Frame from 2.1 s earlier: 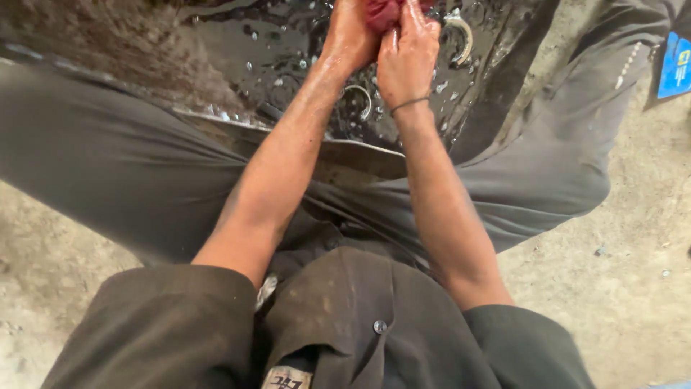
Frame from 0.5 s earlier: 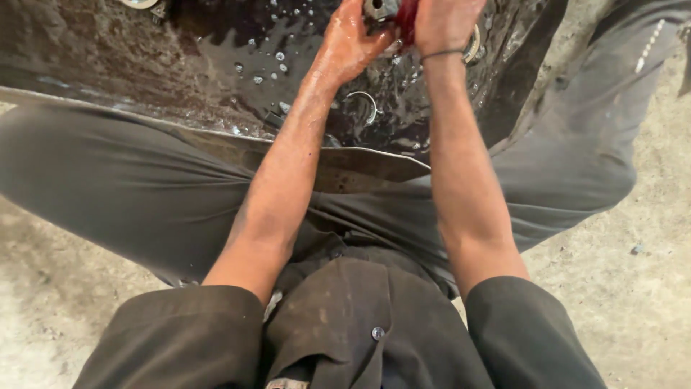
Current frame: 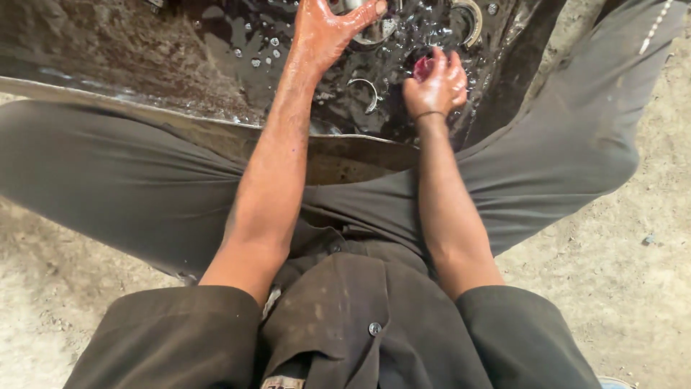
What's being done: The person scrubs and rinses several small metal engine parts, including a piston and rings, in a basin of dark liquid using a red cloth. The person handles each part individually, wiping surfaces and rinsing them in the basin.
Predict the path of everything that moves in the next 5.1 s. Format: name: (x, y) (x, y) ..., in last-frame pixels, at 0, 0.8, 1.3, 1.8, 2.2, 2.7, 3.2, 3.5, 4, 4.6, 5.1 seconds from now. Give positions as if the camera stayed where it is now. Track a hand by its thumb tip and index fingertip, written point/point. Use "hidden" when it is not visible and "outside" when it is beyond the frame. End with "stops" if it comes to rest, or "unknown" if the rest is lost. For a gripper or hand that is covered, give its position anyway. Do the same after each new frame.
red cloth: (423, 68) (407, 73) (392, 90) (415, 78) (425, 50) (418, 76) (433, 39) (428, 66) (418, 48) (380, 65) (422, 90)
thin curved bearing shell: (370, 91) (365, 77) (362, 69) (376, 84) (380, 75) (385, 63) (401, 66) (397, 75) (387, 58) (387, 66) (386, 72)
piston with connecting rod: (365, 15) (333, 26) stops
left hand: (377, 12)/outside (331, 49)/(328, 58) (375, 62)/(389, 73) (362, 47)/(388, 82) (403, 66)/(407, 63) (388, 51)/(401, 52) (387, 54)/(405, 51) (392, 58)/(403, 61) (377, 46)/(397, 41) (367, 48)/(381, 56) (386, 62)/(394, 67)
right hand: (412, 79)/(429, 53) (401, 81)/(406, 76) (402, 93)/(404, 83) (416, 78)/(422, 64) (408, 54)/(416, 53) (417, 82)/(421, 70) (427, 42)/(425, 39) (402, 81)/(416, 66) (410, 59)/(429, 48) (377, 82)/(383, 61) (413, 107)/(424, 73)

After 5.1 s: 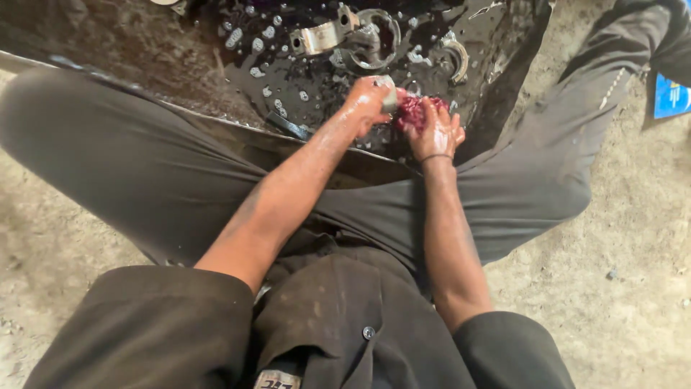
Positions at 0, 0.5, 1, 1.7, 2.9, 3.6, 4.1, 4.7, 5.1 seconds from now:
red cloth: (419, 112) (395, 109) (401, 96) (404, 109) stops
thin curved bearing shell: (387, 93) (409, 83) (425, 96) (440, 88) (466, 102) (465, 92) (466, 95) (432, 93) (414, 74)
piston with connecting rod: (342, 36) (342, 36) (345, 31) (382, 22) (390, 23) (394, 28) (396, 29) (367, 23) (357, 26)
left hand: (388, 83)/(395, 89) (375, 69)/(376, 83) (316, 22)/(307, 12) (392, 23)/(375, 23) (390, 23)/(378, 10) (393, 22)/(382, 18) (394, 21)/(382, 19) (373, 27)/(369, 21) (354, 22)/(344, 16)
right hand: (409, 126)/(423, 96) (408, 102)/(407, 94) (432, 94)/(414, 86) (451, 94)/(458, 77) (465, 93)/(469, 81) (469, 97)/(480, 80) (477, 92)/(489, 92) (441, 73)/(448, 68) (423, 69)/(431, 55)

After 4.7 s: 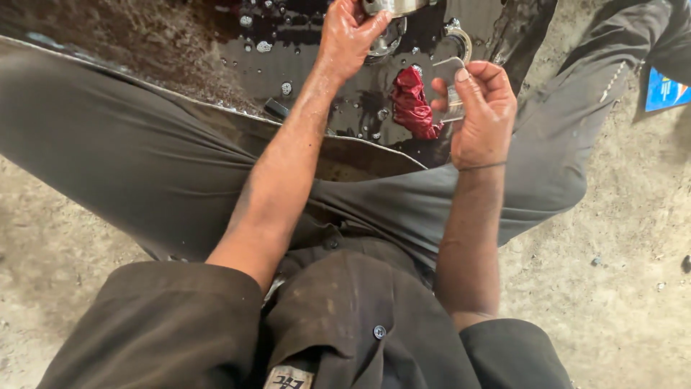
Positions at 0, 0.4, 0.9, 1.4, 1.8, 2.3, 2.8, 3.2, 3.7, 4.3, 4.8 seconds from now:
thin curved bearing shell: (451, 90) (434, 70) (431, 64) (437, 58) (464, 46) (449, 35) (424, 48) (435, 25) (433, 22) (449, 20) (422, 37)
piston with connecting rod: (389, 13) (382, 15) (383, 16) (389, 20) (399, 14) (394, 24) (383, 22) (384, 35) (378, 30) (395, 43) (395, 50)
left hand: (386, 15)/(382, 8) (366, 8)/(355, 1) outside (360, 16)/(363, 11) (400, 23)/(385, 11) (415, 32)/(381, 22) (399, 21)/(390, 4) outside/(368, 3) (370, 17)/(339, 1) (382, 49)/(375, 20) (394, 53)/(392, 16)
right hand: (462, 69)/(469, 63) (444, 64)/(453, 50) (452, 65)/(449, 47) (454, 71)/(449, 52) (487, 64)/(468, 54) (460, 58)/(454, 53) (387, 60)/(410, 66) (416, 37)/(429, 46) (408, 10)/(429, 19) (445, 21)/(457, 26) (432, 24)/(446, 18)

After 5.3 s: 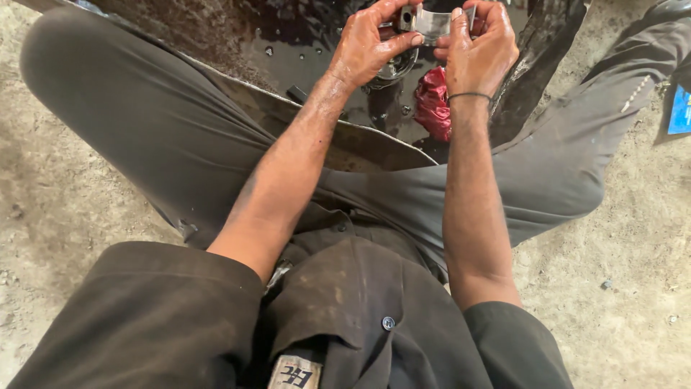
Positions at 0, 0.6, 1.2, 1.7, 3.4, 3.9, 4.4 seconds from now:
left hand: (419, 41)/(417, 2) (419, 39)/(413, 18) (419, 37)/(408, 20) (419, 36)/(399, 27) unknown
right hand: (458, 9)/(465, 9) (459, 8)/(462, 16) (454, 10)/(467, 22) (450, 14)/(465, 13) (459, 42)/(459, 49) (443, 46)/(439, 53) (466, 59)/(459, 57)

